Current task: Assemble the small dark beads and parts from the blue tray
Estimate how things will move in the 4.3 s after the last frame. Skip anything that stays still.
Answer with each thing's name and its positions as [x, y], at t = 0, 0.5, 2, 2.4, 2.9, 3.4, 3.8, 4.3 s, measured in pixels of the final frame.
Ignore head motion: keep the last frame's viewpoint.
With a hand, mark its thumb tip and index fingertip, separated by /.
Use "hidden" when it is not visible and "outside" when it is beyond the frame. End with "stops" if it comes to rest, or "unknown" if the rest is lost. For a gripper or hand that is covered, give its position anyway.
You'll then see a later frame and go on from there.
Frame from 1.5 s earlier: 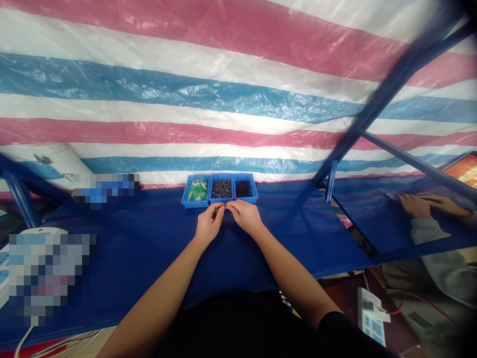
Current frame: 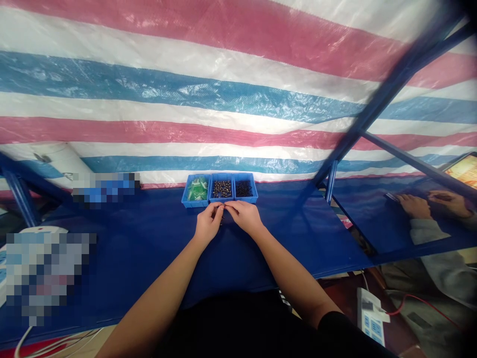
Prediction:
small dark bead part: hidden hidden hidden hidden [224, 215] [227, 206] stops
right hand: [228, 208]/[225, 204] [229, 207]/[225, 206] [233, 205]/[230, 201] [227, 208]/[225, 206] [226, 216]/[226, 217] [230, 209]/[227, 207] stops

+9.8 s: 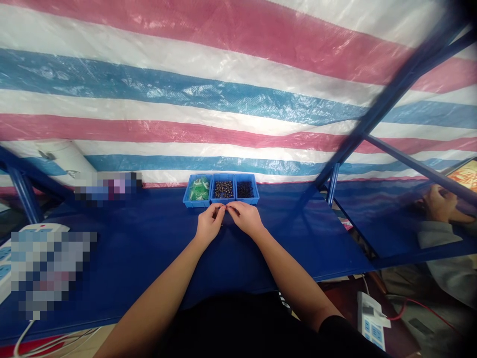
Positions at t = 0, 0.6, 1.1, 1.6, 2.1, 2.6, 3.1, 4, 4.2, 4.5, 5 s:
small dark bead part: hidden hidden hidden hidden hidden hidden [221, 223] [225, 206] stops
left hand: [223, 210]/[224, 209] [223, 209]/[224, 207] [223, 209]/[224, 206] [223, 209]/[224, 207] [223, 209]/[225, 208] [220, 208]/[224, 207] [215, 206]/[219, 206] [224, 211]/[226, 207] stops
right hand: [229, 209]/[226, 207] [228, 209]/[225, 206] [228, 209]/[225, 206] [229, 208]/[225, 206] [229, 208]/[226, 207] [233, 207]/[231, 203] [222, 225]/[223, 222] [229, 208]/[226, 206] stops

